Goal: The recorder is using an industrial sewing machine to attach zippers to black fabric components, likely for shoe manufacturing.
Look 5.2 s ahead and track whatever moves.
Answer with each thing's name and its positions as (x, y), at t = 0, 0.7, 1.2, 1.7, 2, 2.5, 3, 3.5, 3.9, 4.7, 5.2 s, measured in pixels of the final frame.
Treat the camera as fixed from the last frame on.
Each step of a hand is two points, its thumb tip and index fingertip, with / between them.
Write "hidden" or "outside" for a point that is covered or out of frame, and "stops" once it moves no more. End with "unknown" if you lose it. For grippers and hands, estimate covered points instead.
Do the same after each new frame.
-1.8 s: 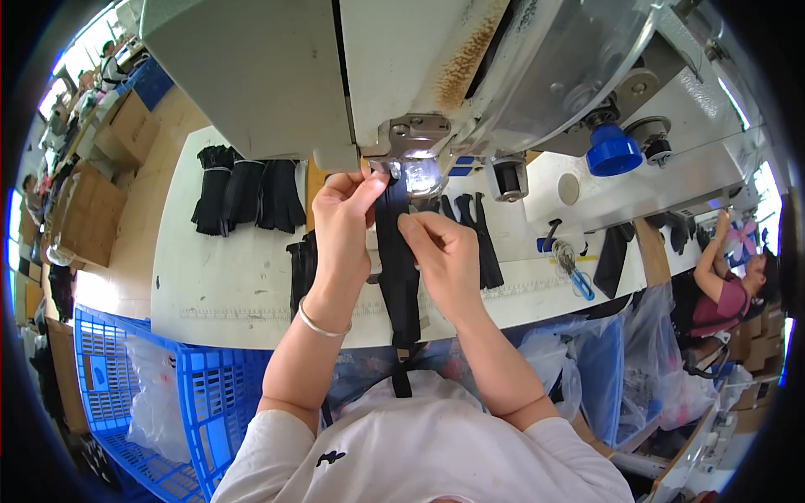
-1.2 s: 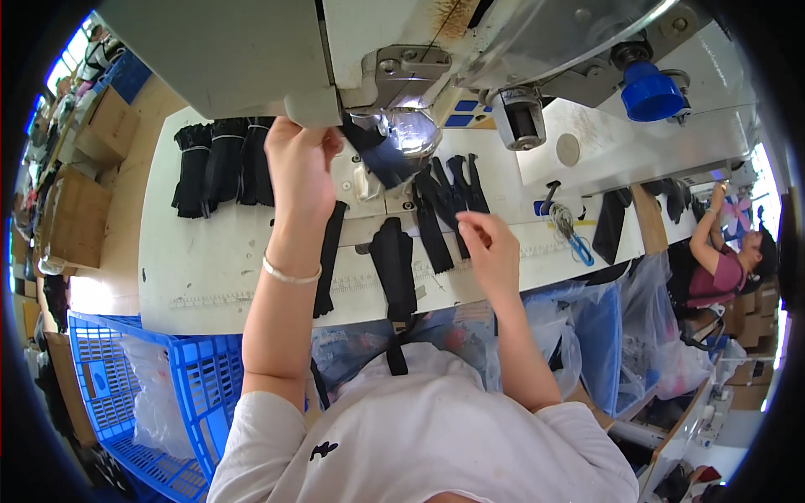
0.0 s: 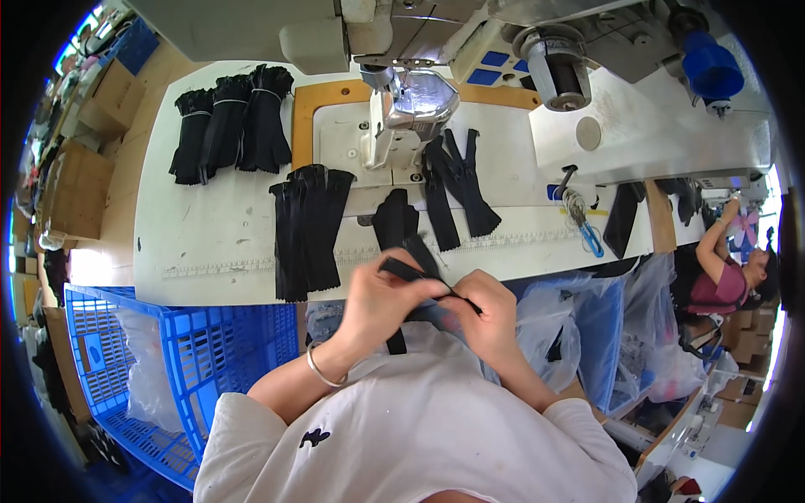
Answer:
black zipper: (428, 277) (445, 263) (431, 270) (432, 277) (416, 244) (401, 197) (395, 188) (394, 190) (394, 185) (393, 119) (327, 234)
black zipper: (474, 186) (474, 186) (474, 186) (474, 186) (474, 186) (474, 186) (474, 186) (474, 186) (474, 186) (474, 186) (494, 155)
black fabric strip: (392, 220) (396, 214) (406, 220) (429, 273) (421, 246) (407, 199) (400, 191) (402, 193) (401, 188) (400, 122) (332, 235)
left hand: (431, 275)/(416, 270) (390, 208)/(385, 194) (401, 217)/(400, 215) (410, 243)/(402, 225) (388, 184)/(387, 169) (377, 105)/(379, 99) (386, 140)/(375, 128) (385, 168)/(383, 176) (380, 138)/(381, 146) (347, 67)/(343, 77) (310, 220)/(299, 216)
right hand: (441, 304)/(455, 300) (445, 255)/(449, 251) (430, 252)/(432, 243) (428, 248)/(432, 249) (408, 215)/(414, 221) (399, 136)/(398, 143) (401, 170)/(404, 174) (400, 219)/(405, 222) (402, 189)/(407, 207) (474, 186)/(475, 183) (503, 171)/(515, 145)

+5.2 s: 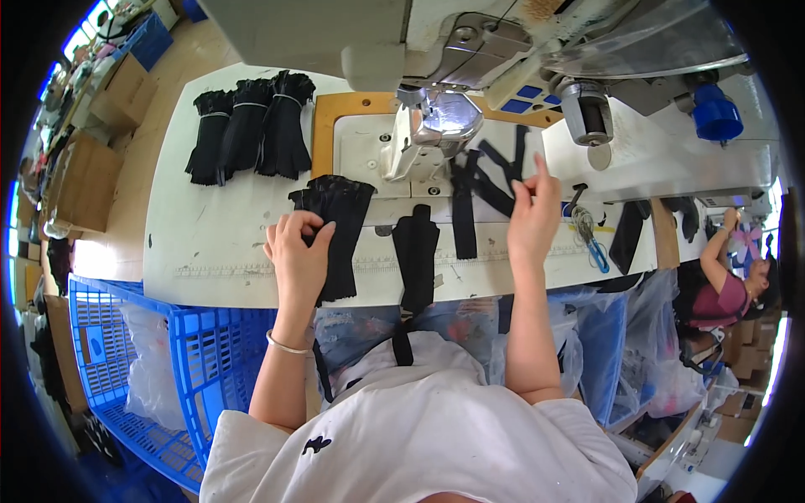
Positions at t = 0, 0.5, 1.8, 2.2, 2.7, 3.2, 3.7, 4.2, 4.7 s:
black zipper: (514, 174) (532, 207) (476, 269) (466, 277) (455, 277) (445, 277) (443, 233) (437, 194) (425, 191)
black zipper: (491, 191) (505, 195) (518, 226) stops
black zipper: (463, 216) (483, 211) stops
black fabric strip: hidden (416, 235) (419, 234) (419, 226) (438, 238) (443, 276) (434, 237) (431, 203) (424, 200)
left hand: (327, 227)/(316, 223) (503, 243)/(506, 218) (412, 222)/(422, 200) (414, 220)/(414, 207) (425, 220)/(427, 215) (422, 241)/(420, 219) (409, 166)/(408, 152) (401, 119)/(400, 114) (409, 167)/(396, 160)
right hand: (515, 186)/(528, 161) (532, 196)/(540, 170) (468, 258)/(471, 253) (461, 265)/(467, 258) (446, 260)/(450, 252) (441, 253)/(446, 247) (428, 200)/(427, 204) (426, 153)/(424, 154) (425, 187)/(426, 186)

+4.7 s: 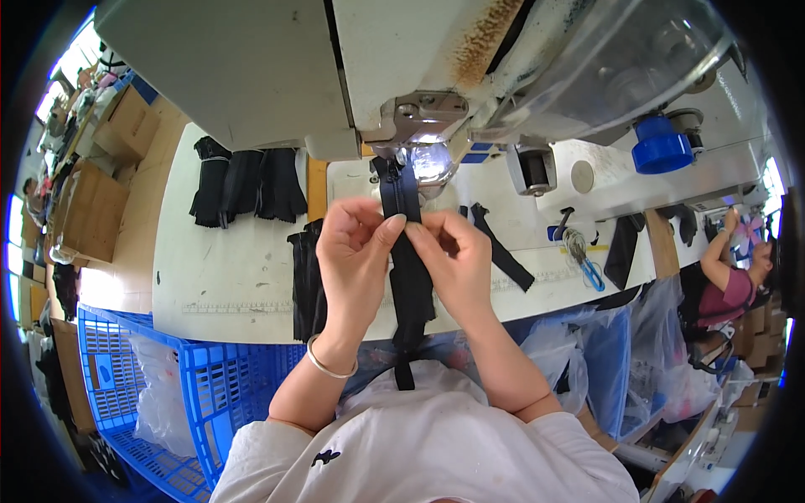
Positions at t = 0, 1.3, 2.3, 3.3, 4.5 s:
black zipper: (405, 236) (398, 227) (335, 283) stops
black zipper: (502, 254) (502, 254) (500, 233) (449, 338) (448, 315)
black fabric strip: (413, 239) (408, 217) (344, 278) hidden hidden
left hand: (394, 210)/(383, 203) (381, 157)/(382, 167) (328, 260)/(320, 258) (448, 353)/(446, 341) (423, 274)/(428, 270)
right hand: (411, 227)/(414, 226) (407, 203)/(407, 221) (502, 243)/(505, 227) (455, 351)/(463, 345) (447, 305)/(447, 299)

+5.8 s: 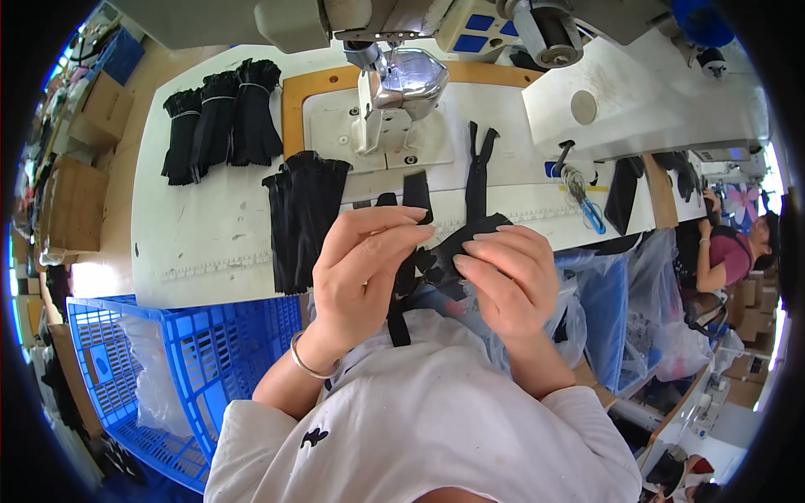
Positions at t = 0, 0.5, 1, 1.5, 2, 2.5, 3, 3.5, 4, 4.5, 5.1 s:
black zipper: (463, 244) (449, 273) (452, 269) (453, 268) (443, 257) (417, 212) (394, 172) (395, 173) (388, 170) stops
black fabric strip: (416, 207) (432, 257) (453, 268) (457, 268) (446, 257) (422, 212) (400, 175) stops
left hand: (404, 246)/(424, 228) (416, 239)/(416, 214) (425, 250)/(420, 225) (426, 243)/(421, 221) (420, 234)/(418, 214) (375, 141)/(381, 129) (363, 82)/(366, 83) (362, 82)/(367, 83) (378, 136)/(371, 131) (376, 136)/(380, 143) (376, 137)/(378, 150)
right hand: (460, 266)/(462, 257) (451, 263)/(456, 254) (450, 255)/(457, 246) (445, 246)/(451, 241) (441, 228)/(447, 227) (411, 162)/(407, 168) (391, 102)/(389, 114) (397, 105)/(397, 117) (399, 189)/(401, 194) (402, 200)/(405, 207) (401, 202)/(408, 205)

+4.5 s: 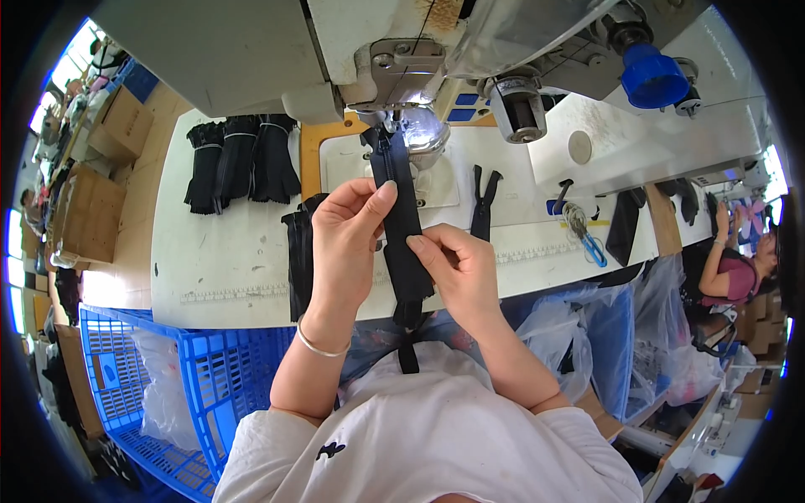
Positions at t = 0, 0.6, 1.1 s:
black zipper: (399, 216) (399, 214) (393, 184)
black fabric strip: (406, 219) (406, 217) (403, 187)
left hand: (387, 184)/(391, 189) (387, 184)/(390, 196) (370, 122)/(373, 136)
right hand: (411, 242)/(413, 248) (410, 244)/(416, 247) (400, 171)/(407, 182)

